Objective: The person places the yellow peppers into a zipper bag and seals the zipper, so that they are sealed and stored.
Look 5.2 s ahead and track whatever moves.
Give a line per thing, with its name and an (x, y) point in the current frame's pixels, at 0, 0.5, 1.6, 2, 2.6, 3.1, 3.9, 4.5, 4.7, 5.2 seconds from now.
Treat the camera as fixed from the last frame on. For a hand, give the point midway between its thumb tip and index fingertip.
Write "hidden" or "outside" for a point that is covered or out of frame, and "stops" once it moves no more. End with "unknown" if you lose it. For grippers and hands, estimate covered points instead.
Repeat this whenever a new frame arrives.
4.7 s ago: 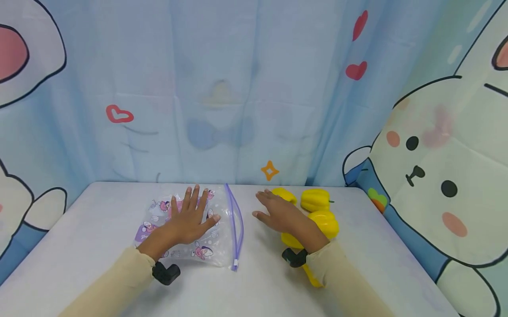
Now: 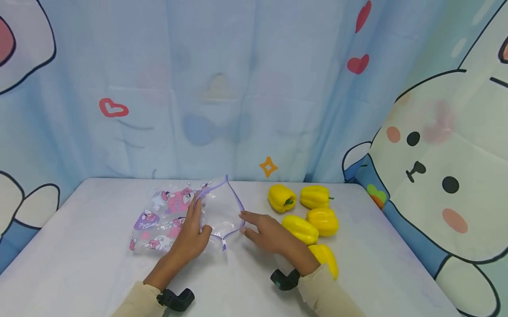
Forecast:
clear printed zipper bag: (185, 218) (185, 217) (188, 217) (192, 218) (198, 220) (202, 222) (205, 220) (211, 216) stops
yellow bell pepper: (300, 230) (300, 230) (290, 229) (287, 218) (266, 208) (246, 223) (243, 226) (230, 221) (226, 221) (223, 220)
left hand: (220, 207) (220, 206) (221, 207) (224, 207) (232, 210) (238, 213) (237, 212) (232, 207) (229, 204) (226, 202)
right hand: (255, 221) (285, 212) (298, 218) (297, 208) (279, 201) (259, 214) (257, 216) (260, 208) (262, 206) (278, 196)

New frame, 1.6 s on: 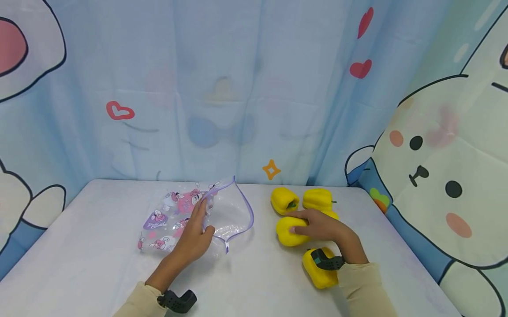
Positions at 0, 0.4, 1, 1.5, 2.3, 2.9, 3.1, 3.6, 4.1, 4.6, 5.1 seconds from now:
clear printed zipper bag: (192, 218) (195, 219) (202, 222) (206, 223) (209, 222) stops
yellow bell pepper: (293, 232) (290, 220) (269, 211) (250, 225) (246, 228) (233, 222) (229, 222) (226, 222) (227, 223) stops
left hand: (225, 208) (228, 209) (235, 212) (241, 215) (240, 214) (236, 208) (233, 206) stops
right hand: (300, 221) (299, 211) (282, 204) (262, 216) (260, 218) (263, 210) (265, 208) (281, 198) (293, 221) (320, 234) (333, 245)

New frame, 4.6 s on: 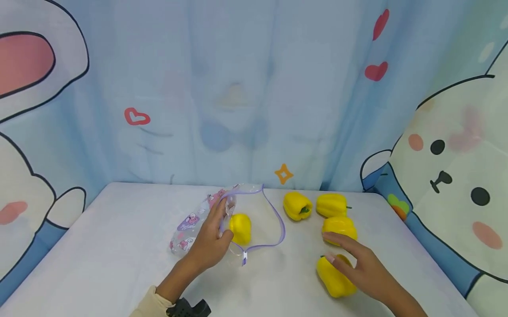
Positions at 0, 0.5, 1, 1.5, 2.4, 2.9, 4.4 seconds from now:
yellow bell pepper: (336, 276) (336, 276) (338, 275) (337, 274) (318, 258) (301, 235) (258, 236)
left hand: (243, 210) (244, 211) (243, 211) (245, 212) (249, 215) (250, 216) (254, 217)
right hand: (334, 241) (348, 252) (341, 258) (341, 259) (329, 243) (315, 223) (270, 224)

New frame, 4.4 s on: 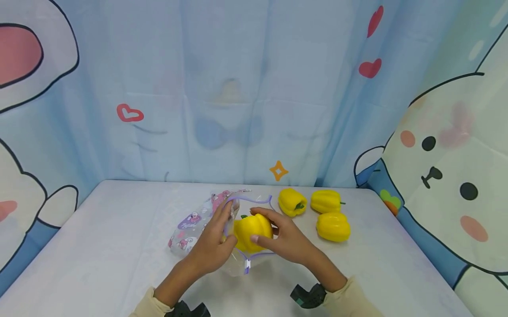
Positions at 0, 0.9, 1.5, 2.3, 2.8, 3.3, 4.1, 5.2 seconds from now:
clear printed zipper bag: (218, 225) (218, 226) (224, 225) (232, 220) (233, 224) stops
yellow bell pepper: hidden (239, 234) (237, 232) (228, 249) (229, 228) stops
yellow bell pepper: (253, 232) (260, 232) (257, 230) (242, 232) (245, 241) stops
left hand: (249, 214) (249, 215) (248, 215) (240, 208) (242, 209) stops
right hand: (266, 221) (270, 222) (275, 218) (276, 215) (289, 215) (303, 213) (338, 209) (355, 212)

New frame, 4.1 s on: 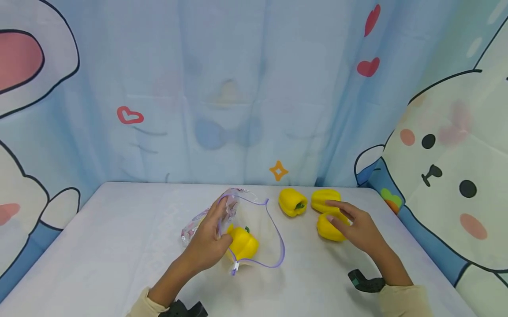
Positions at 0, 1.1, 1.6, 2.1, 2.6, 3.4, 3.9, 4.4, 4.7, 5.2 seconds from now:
yellow bell pepper: (229, 231) (228, 230) (228, 230) (228, 230) (228, 230) (228, 230) (227, 230) (205, 222) stops
yellow bell pepper: (332, 227) (332, 227) (333, 225) (334, 226) (335, 227) (316, 223) (302, 219) (290, 223) (283, 224) (262, 235)
right hand: (338, 208) (355, 211) (353, 214) (353, 216) (355, 215) (336, 210) (323, 207) (315, 210) (308, 211) (286, 220)

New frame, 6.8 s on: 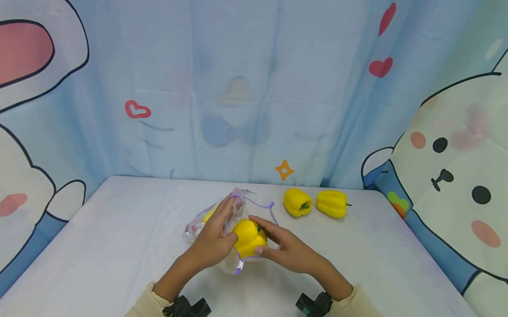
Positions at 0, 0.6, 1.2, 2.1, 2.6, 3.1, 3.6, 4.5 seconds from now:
right hand: (267, 230) (275, 220) (297, 211) (308, 198) (314, 190) (312, 193) stops

